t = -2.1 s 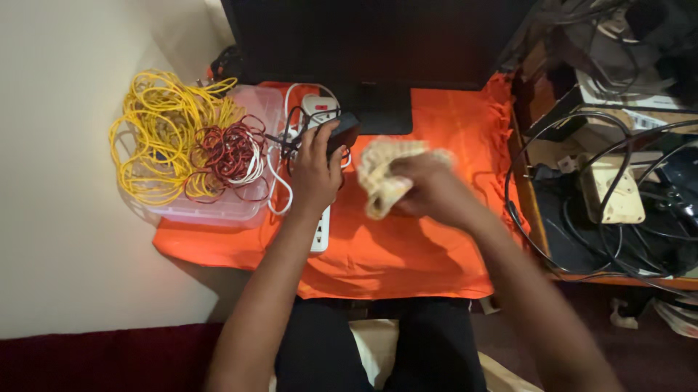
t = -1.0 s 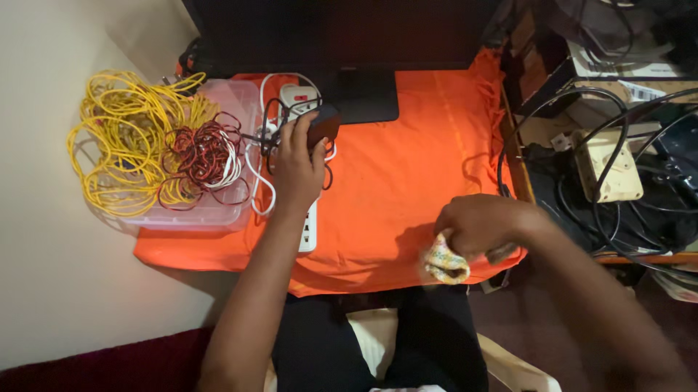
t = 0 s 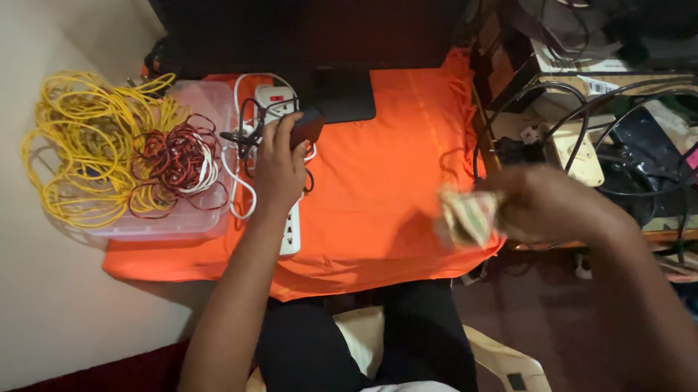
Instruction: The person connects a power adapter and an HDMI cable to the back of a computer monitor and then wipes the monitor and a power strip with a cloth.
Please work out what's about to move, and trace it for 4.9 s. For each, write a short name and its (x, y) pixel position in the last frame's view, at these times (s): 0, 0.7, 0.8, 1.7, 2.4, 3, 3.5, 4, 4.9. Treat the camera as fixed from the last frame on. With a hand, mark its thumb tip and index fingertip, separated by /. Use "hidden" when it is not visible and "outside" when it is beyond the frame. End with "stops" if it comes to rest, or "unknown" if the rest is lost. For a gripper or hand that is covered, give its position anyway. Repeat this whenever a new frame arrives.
yellow checkered cloth: (469, 216) (481, 279) (533, 254) (633, 156) (651, 181) (651, 181) (651, 181) (669, 143) (419, 190)
black power adapter: (306, 125) (308, 126) (307, 126) (306, 130) (394, 176) (410, 174) (396, 183) (396, 186) hidden
left hand: (305, 143)/(298, 116) (307, 142)/(299, 115) (305, 141)/(297, 114) (322, 149)/(293, 111) (402, 197)/(375, 159) (353, 181)/(347, 168) (370, 190)/(381, 162) (371, 197)/(382, 170) (392, 211)/(390, 171)
right hand: (495, 215)/(473, 192) (514, 280)/(472, 255) (566, 265)/(544, 229) (613, 178)/(625, 186) (475, 202)/(482, 182) (408, 190)/(427, 172) (449, 197)/(455, 178) (675, 150)/(679, 151) (402, 224)/(396, 199)

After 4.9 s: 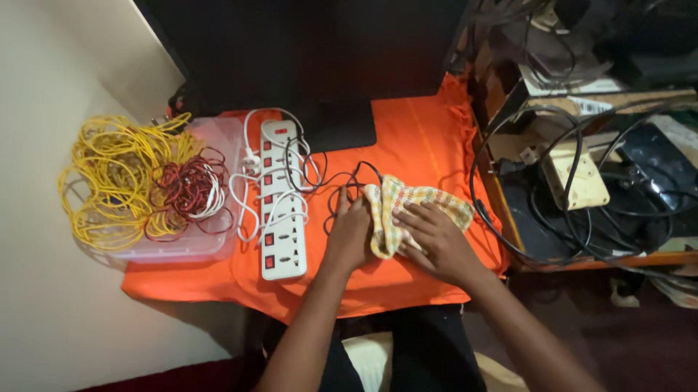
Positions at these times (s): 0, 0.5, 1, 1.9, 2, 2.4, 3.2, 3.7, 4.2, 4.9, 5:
yellow checkered cloth: (412, 211) (402, 209) (417, 200) (410, 207) (400, 206) (379, 208) (378, 214) (404, 208) (395, 204) (378, 211) (383, 213)
black power adapter: hidden hidden (392, 202) (383, 196) (378, 194) (366, 178) (355, 193) (374, 206) (381, 204) (375, 219) (375, 221)
left hand: (394, 234)/(390, 195) (399, 233)/(375, 188) (393, 226)/(375, 183) (382, 223)/(364, 173) (374, 220)/(361, 173) (376, 221)/(357, 177) (360, 200)/(355, 184) (398, 227)/(365, 180) (378, 217)/(376, 183) (383, 223)/(373, 186) (380, 226)/(376, 192)
right hand: (402, 246)/(395, 222) (398, 222)/(398, 198) (415, 172)/(401, 175) (411, 192)/(406, 177) (397, 203)/(396, 180) (386, 231)/(377, 202) (384, 225)/(376, 195) (408, 190)/(401, 198) (381, 216)/(398, 178) (385, 216)/(384, 193) (393, 209)/(387, 184)

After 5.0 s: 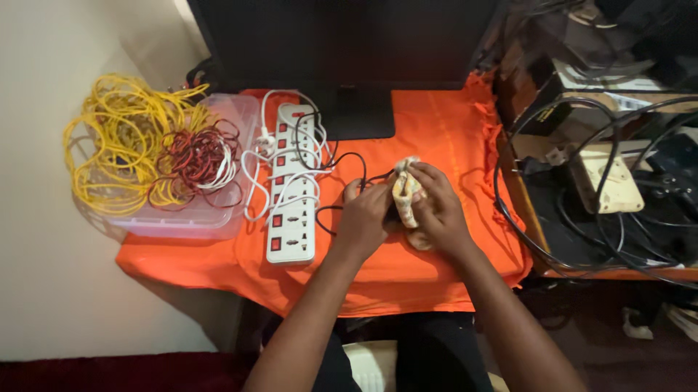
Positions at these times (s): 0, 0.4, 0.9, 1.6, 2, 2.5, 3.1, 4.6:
yellow checkered cloth: (407, 194) (424, 206) (424, 194) (411, 193) (433, 194) (424, 188) (459, 112) (445, 114)
black power adapter: (392, 209) (399, 175) (380, 167) (273, 60) (412, 162) (395, 174) (383, 168) (400, 176)
black two-pin power cord: (496, 169) (496, 169) (496, 169) (496, 169) (496, 169) (496, 169) (496, 169) (524, 159)
left hand: (397, 216)/(396, 178) (388, 198)/(382, 163) (398, 179)/(364, 151) (312, 79)/(256, 38) (422, 182)/(400, 138) (409, 196)/(394, 154) (395, 184)/(379, 151) (418, 195)/(396, 154)
right hand: (414, 196)/(410, 170) (422, 192)/(419, 182) (431, 176)/(430, 168) (409, 184)/(411, 177) (440, 169)/(443, 166) (426, 173)/(432, 161) (408, 128)/(431, 104) (501, 223)/(510, 202)

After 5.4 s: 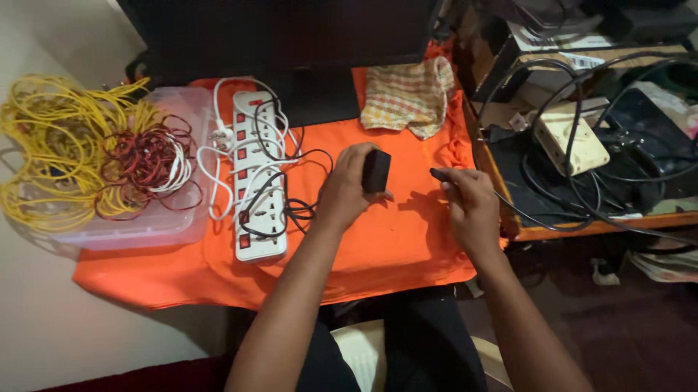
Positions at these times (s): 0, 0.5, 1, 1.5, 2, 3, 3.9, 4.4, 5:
black two-pin power cord: (496, 196) (503, 200) (485, 183) (430, 182) (434, 158) (351, 197) (359, 213) (391, 263) (373, 217)
left hand: (392, 196)/(374, 148) (395, 200)/(367, 140) (390, 189)/(368, 143) (395, 183)/(395, 179) (365, 181)/(363, 181) (192, 198)/(231, 232) (328, 171)/(330, 153) (379, 141)/(375, 128) (384, 151)/(366, 97)
right hand: (446, 183)/(442, 169) (451, 181)/(449, 171) (459, 194)/(449, 188) (456, 201)/(443, 186) (491, 189)/(483, 179) (470, 184)/(464, 171) (483, 158)/(482, 142) (435, 150)/(422, 137) (379, 100)/(378, 110)

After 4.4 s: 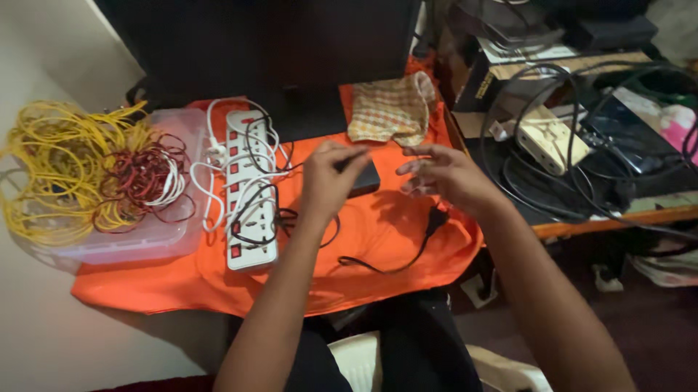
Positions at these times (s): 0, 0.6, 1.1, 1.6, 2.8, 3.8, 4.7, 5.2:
black power adapter: (363, 177) (365, 171) (339, 137) (342, 149) (341, 149) (342, 150) (348, 142) (344, 130)
black two-pin power cord: (382, 270) (369, 229) (365, 224) (359, 231) (367, 243) (375, 226) stops
left hand: (369, 155)/(365, 144) (375, 165)/(357, 116) (334, 104)/(336, 102) (334, 113)/(347, 134) (329, 118)/(343, 131) (324, 116)/(341, 132) (319, 110)/(346, 126) (326, 110)/(332, 121)
right hand: (424, 162)/(413, 151) (372, 118)/(372, 127) (388, 107)/(382, 125) (358, 138)/(368, 105) (365, 137)/(358, 146) (366, 132)/(361, 127) (362, 136)/(363, 137) (364, 123)/(355, 128)

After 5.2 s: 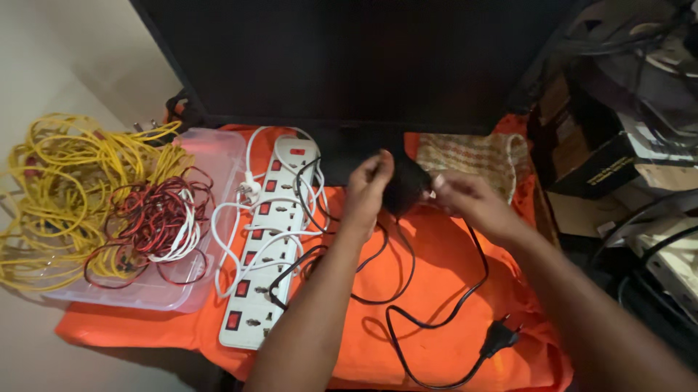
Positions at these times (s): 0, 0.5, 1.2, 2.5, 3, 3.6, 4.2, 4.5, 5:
black power adapter: (405, 185) (399, 203) (421, 179) (406, 177) stops
black two-pin power cord: (423, 324) (428, 328) (428, 317) (418, 326) (422, 316) (418, 324) (425, 294) (431, 288) (432, 291)
left hand: (388, 157)/(390, 167) (395, 163)/(407, 180) (438, 200)/(409, 144) (424, 191)/(402, 149) (420, 191)/(401, 149) (417, 189)/(399, 151) stops
right hand: (434, 185)/(420, 186) (433, 197)/(418, 191) (435, 181)/(438, 194) (436, 190)/(434, 186) (436, 189)/(432, 182) (437, 193)/(436, 186) (439, 187)/(438, 174) (435, 188)/(440, 177) (434, 186)/(442, 180)

